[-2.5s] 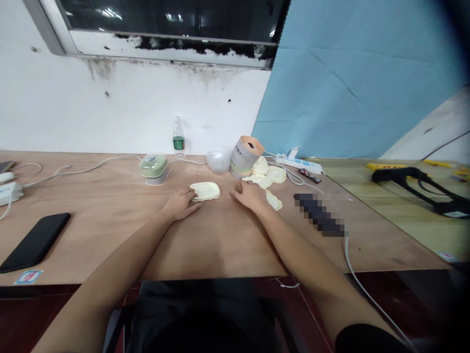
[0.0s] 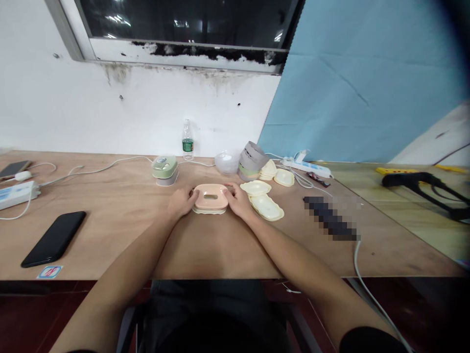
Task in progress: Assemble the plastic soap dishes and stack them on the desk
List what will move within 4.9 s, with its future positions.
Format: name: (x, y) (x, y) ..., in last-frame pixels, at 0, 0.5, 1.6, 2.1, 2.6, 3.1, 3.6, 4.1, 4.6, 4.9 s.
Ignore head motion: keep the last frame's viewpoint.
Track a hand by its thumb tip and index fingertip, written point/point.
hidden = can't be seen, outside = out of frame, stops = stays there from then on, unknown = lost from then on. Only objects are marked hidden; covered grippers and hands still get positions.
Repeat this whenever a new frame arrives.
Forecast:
clear soap dish lid: hidden hidden (223, 162) (223, 162) (224, 162) (218, 156) (212, 191) (211, 197) (205, 196) (209, 192)
right hand: (225, 190)/(224, 186) (221, 192)/(220, 193) (226, 165)/(226, 158) (217, 187)/(215, 182) (229, 164)/(229, 163) (227, 164)/(229, 161) (226, 183)/(223, 185) (221, 188)/(222, 197) (217, 195)/(214, 192) (219, 192)/(217, 194)

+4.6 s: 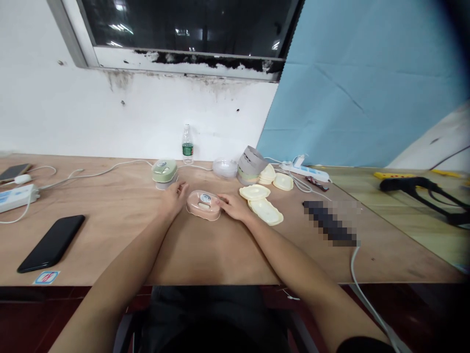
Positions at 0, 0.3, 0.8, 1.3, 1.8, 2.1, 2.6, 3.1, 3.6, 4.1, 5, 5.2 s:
pink soap dish body: (204, 207) (209, 204) (198, 188) (184, 184) (180, 182) stops
clear soap dish lid: (204, 200) (209, 196) (197, 183) (183, 180) (180, 177) stops
cream soap dish base: (254, 192) (254, 192) (254, 192) (254, 192) (254, 192) (254, 192) (254, 190) (214, 200) (216, 204) (213, 204) (215, 214) (215, 214)
gray soap dish body: (253, 158) (253, 158) (253, 158) (253, 158) (253, 158) (253, 158) (253, 158) (253, 158) (253, 158) (242, 154) (214, 201) (213, 202)
left hand: (189, 186)/(187, 184) (210, 206)/(204, 192) (196, 195)/(196, 184) (184, 189)/(183, 179) (180, 187)/(178, 177) (191, 191)/(185, 178) (204, 203)/(202, 189) (204, 204)/(202, 199) (209, 214)/(203, 210) (210, 207)/(204, 183) (202, 197)/(199, 193) (203, 200)/(200, 199)
right hand: (216, 199)/(213, 196) (218, 196)/(216, 198) (215, 203)/(214, 201) (217, 202)/(216, 199) (279, 181)/(277, 182) (274, 186)/(277, 182) (261, 181)/(262, 178) (232, 201)/(217, 194) (264, 161)/(265, 154) (242, 173)/(248, 164) (223, 193)/(222, 188) (224, 194)/(222, 191)

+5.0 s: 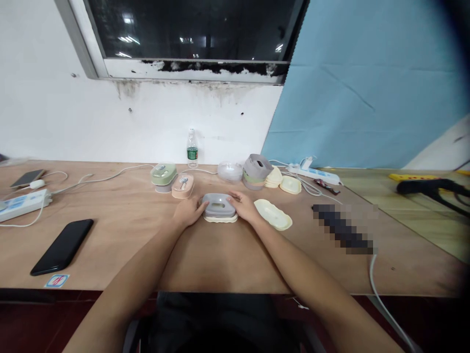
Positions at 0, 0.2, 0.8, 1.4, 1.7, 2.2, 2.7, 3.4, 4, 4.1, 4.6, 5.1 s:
gray soap dish body: (219, 205) (218, 207) (222, 211) (220, 212) (220, 211) (220, 211) (219, 211) (221, 214) (218, 210) (211, 202) (181, 183) (182, 181)
clear soap dish lid: hidden hidden hidden hidden hidden (226, 170) (217, 192) (221, 206) (218, 203) (211, 194) (181, 176) (182, 174)
left hand: (207, 201)/(204, 197) (208, 204)/(205, 203) (208, 209)/(208, 205) (206, 206)/(206, 206) (207, 206)/(205, 203) (207, 203)/(206, 202) (204, 198)/(199, 183) (207, 205)/(209, 202) (211, 221)/(211, 195) (205, 211)/(202, 187) (184, 188)/(169, 175) (186, 187)/(174, 175)
right hand: (228, 197)/(227, 192) (229, 198)/(228, 195) (231, 204)/(228, 203) (229, 203)/(226, 204) (232, 184)/(230, 176) (230, 172)/(228, 165) (231, 193)/(232, 180) (229, 200)/(227, 198) (234, 192)/(230, 193) (233, 193)/(231, 192) (229, 199)/(227, 198) (247, 200)/(253, 202)

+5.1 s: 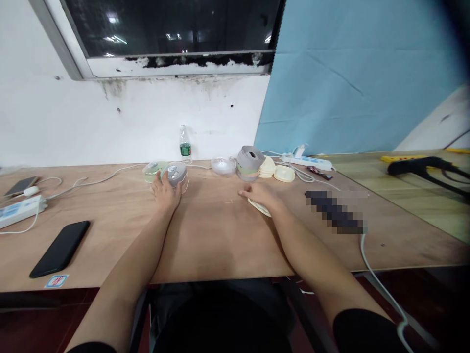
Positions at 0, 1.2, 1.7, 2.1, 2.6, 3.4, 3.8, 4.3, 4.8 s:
cream soap dish base: (259, 206) (211, 198) (208, 199) (209, 203) (213, 203) (217, 211) (216, 210) hidden hidden
gray soap dish body: (250, 156) (250, 156) (250, 157) (260, 151) (211, 179) (215, 199) stops
left hand: (180, 183)/(167, 172) (204, 198)/(203, 187) (205, 201)/(201, 194) (205, 203)/(202, 195) (207, 204)/(199, 186) (204, 196)/(203, 199) (202, 194)/(202, 198) (205, 197)/(202, 193) (205, 198)/(204, 196)
right hand: (242, 192)/(248, 193) (225, 188)/(223, 179) (253, 165)/(258, 156) (253, 168)/(261, 164) (224, 191)/(227, 184) (224, 187)/(224, 193) (224, 185)/(226, 188) (226, 174)/(226, 170) (231, 173)/(230, 170)

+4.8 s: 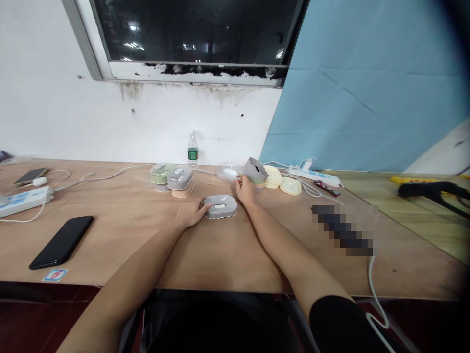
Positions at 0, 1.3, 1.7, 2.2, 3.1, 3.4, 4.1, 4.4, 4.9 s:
gray soap dish body: (220, 206) (220, 206) (219, 206) (221, 207) (220, 207) (219, 203) (158, 167) stops
clear soap dish lid: (230, 171) (229, 169) (219, 189) (220, 199) (220, 200) (220, 196) (158, 160) stops
left hand: (210, 204)/(208, 201) (210, 203)/(205, 198) (205, 196)/(201, 183) (206, 198)/(203, 206) (216, 219)/(211, 194) (215, 216)/(211, 188) (165, 170)/(142, 159) (166, 166)/(141, 160) (201, 201)/(203, 191)
right hand: (237, 181)/(236, 177) (236, 180)/(239, 177) (232, 195)/(233, 187) (230, 193)/(239, 203) (230, 195)/(238, 204) (234, 188)/(237, 201) (229, 192)/(231, 202) (233, 190)/(233, 199) (291, 184)/(291, 182)

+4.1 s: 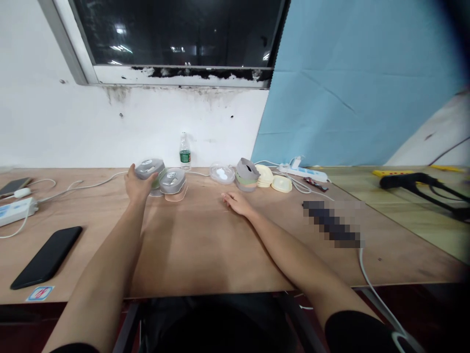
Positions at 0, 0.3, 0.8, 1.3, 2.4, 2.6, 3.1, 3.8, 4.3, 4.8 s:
cream soap dish base: (281, 183) (281, 183) (279, 182) (281, 198) (207, 204) (211, 216) (211, 216) (211, 215) (212, 221) (212, 221)
gray soap dish body: (248, 169) (248, 169) (248, 169) (248, 169) (248, 169) (248, 169) (246, 170) (248, 163) (203, 198) (210, 212)
left hand: (157, 174)/(133, 164) (157, 170)/(132, 165) (195, 204)/(196, 194) (203, 214)/(203, 208) (196, 204)/(196, 198) (200, 209)/(201, 204) (200, 211)/(200, 204) (199, 209)/(197, 198) (194, 199)/(186, 183) (200, 208)/(199, 211)
right hand: (222, 194)/(225, 203) (226, 191)/(227, 200) (282, 182)/(281, 180) (251, 193)/(257, 193) (219, 194)/(221, 199) (224, 196)/(224, 192) (253, 179)/(257, 172) (248, 181)/(255, 176) (219, 198)/(226, 207) (220, 201)/(218, 199)

